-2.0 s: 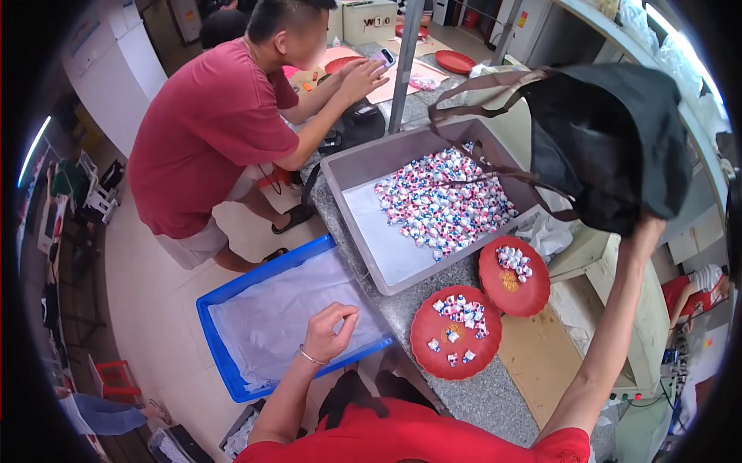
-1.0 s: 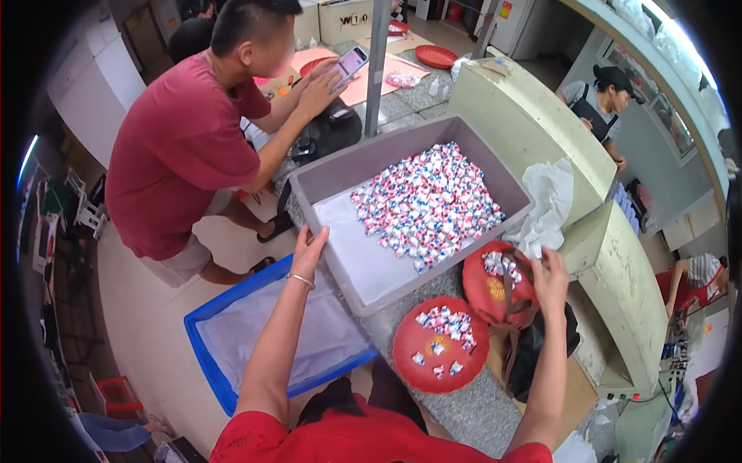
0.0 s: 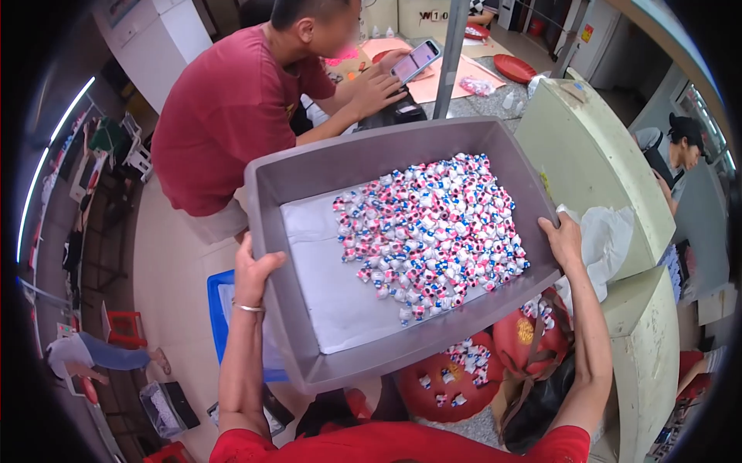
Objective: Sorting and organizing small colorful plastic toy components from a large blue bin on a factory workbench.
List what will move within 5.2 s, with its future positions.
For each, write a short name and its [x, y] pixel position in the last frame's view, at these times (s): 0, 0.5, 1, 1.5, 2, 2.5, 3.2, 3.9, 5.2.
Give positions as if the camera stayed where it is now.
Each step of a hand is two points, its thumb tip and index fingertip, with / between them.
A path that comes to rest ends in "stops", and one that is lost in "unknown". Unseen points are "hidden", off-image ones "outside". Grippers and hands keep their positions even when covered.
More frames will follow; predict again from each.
gray plastic bin: [400, 252] [201, 369] [166, 386] [181, 349] [143, 355] [126, 382] [160, 401] [259, 300] [385, 234]
pile of white, pink and blue toy parts: [429, 235] [222, 360] [202, 390] [243, 345] [218, 344] [223, 328] [257, 308] stops
left hand: [277, 253]/[273, 234] [92, 354]/[80, 334] [88, 324]/[96, 330] [126, 252]/[131, 253] [95, 278]/[98, 272] [67, 313]/[71, 324] [84, 393]/[83, 382] [114, 329]/[114, 318] [275, 303]/[275, 303]
right hand: [542, 220]/[555, 223] [342, 331]/[354, 308] [289, 395]/[297, 382] [308, 376]/[315, 368] [249, 379]/[256, 371] [221, 390]/[227, 382] [221, 408]/[225, 394] [386, 307]/[401, 281] [410, 372]/[410, 372]

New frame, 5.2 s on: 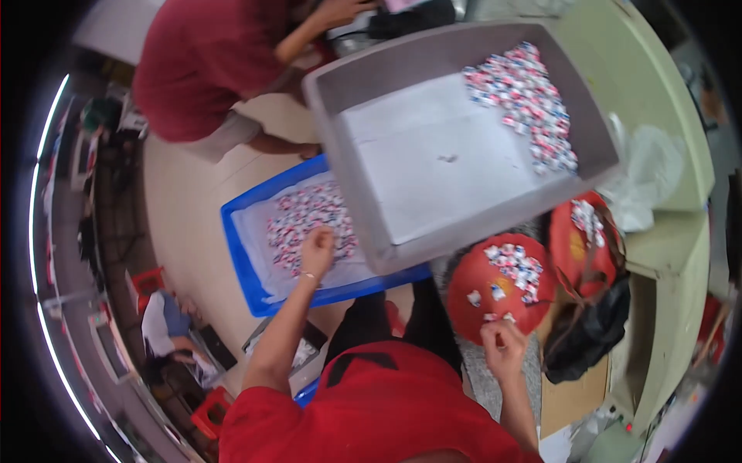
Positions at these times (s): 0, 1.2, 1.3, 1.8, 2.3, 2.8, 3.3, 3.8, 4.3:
pile of white, pink and blue toy parts: [307, 222] [316, 238] [319, 241] [318, 248] [319, 239] [326, 231] stops
left hand: [329, 234]/[329, 233] [288, 284]/[286, 274] [289, 286]/[287, 275] [294, 270]/[292, 260] [317, 244]/[319, 241] [369, 192]/[372, 176] [369, 203]/[371, 195] [364, 184]/[364, 180] [372, 181]/[375, 174]
right hand: [487, 330]/[487, 330] [379, 302]/[372, 292] [378, 307]/[370, 298] [368, 333]/[361, 325] [396, 344]/[390, 338] [402, 320]/[400, 315] [404, 311]/[402, 305] stops

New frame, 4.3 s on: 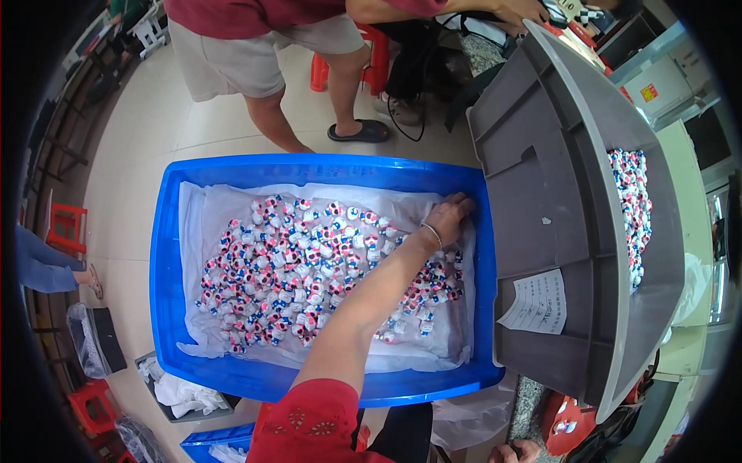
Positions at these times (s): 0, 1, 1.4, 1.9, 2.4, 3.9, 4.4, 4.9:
left hand: [457, 219]/[471, 209] [460, 215]/[467, 206] [452, 212]/[460, 209] [448, 261]/[452, 253] [449, 241]/[458, 228] [452, 273]/[454, 268] [444, 278]/[455, 270] [448, 261]/[458, 251]

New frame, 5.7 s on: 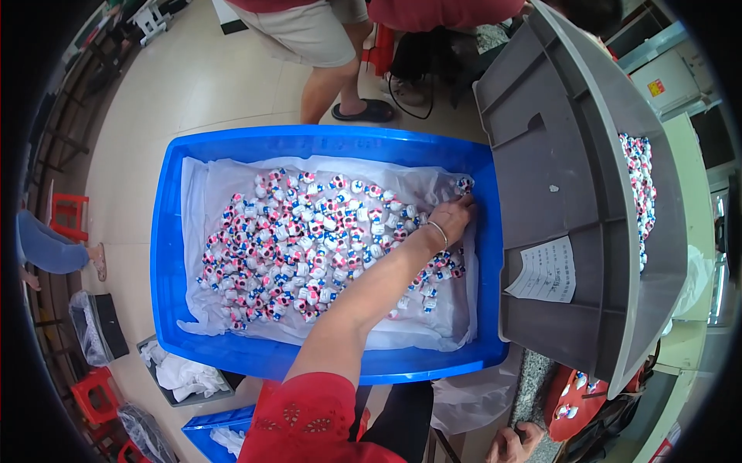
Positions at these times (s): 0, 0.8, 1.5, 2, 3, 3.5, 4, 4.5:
left hand: [459, 221]/[474, 212] [458, 261]/[461, 251] [465, 232]/[470, 221] [461, 231]/[471, 227] [458, 269]/[466, 254] [467, 251]/[472, 238] [464, 248]/[478, 237] [460, 273]/[465, 265]
right hand: [500, 436]/[505, 429] [500, 443]/[503, 437] [503, 442]/[507, 436] [503, 441]/[504, 436] [505, 452]/[506, 449] [506, 447]/[507, 443] [504, 442]/[505, 436] [502, 448]/[505, 441]

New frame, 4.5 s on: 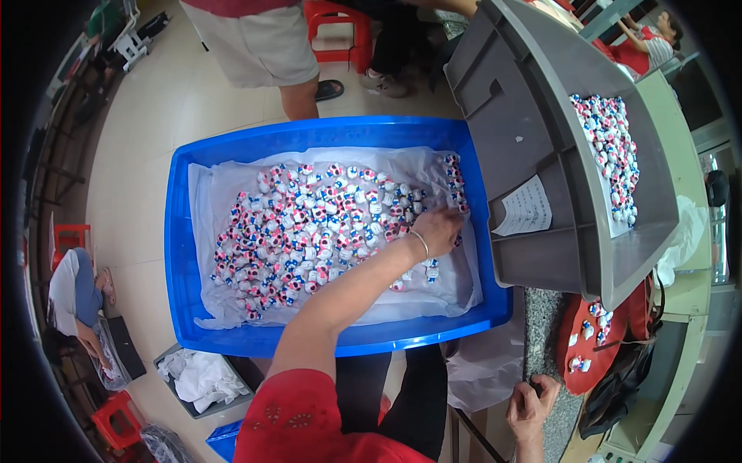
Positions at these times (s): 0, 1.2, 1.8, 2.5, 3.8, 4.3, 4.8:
left hand: [453, 233]/[457, 225] [465, 224]/[466, 216] [457, 220]/[463, 211] [452, 224]/[465, 210] [464, 249]/[466, 241] [458, 247]/[466, 237] [441, 221]/[452, 210]

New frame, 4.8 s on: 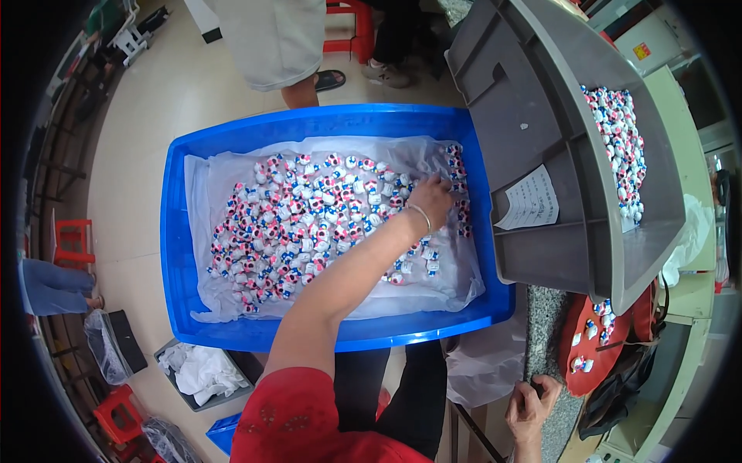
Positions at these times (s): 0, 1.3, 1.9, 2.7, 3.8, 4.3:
left hand: [441, 214]/[452, 203] [447, 235]/[448, 226] [454, 230]/[463, 215] [478, 260]/[481, 255] [467, 279]/[467, 277] [496, 282]/[501, 276]
right hand: [519, 396]/[520, 387] [527, 396]/[529, 389] [535, 396]/[538, 389] [543, 391]/[549, 381] [556, 396]/[563, 388] [557, 393]/[566, 384]

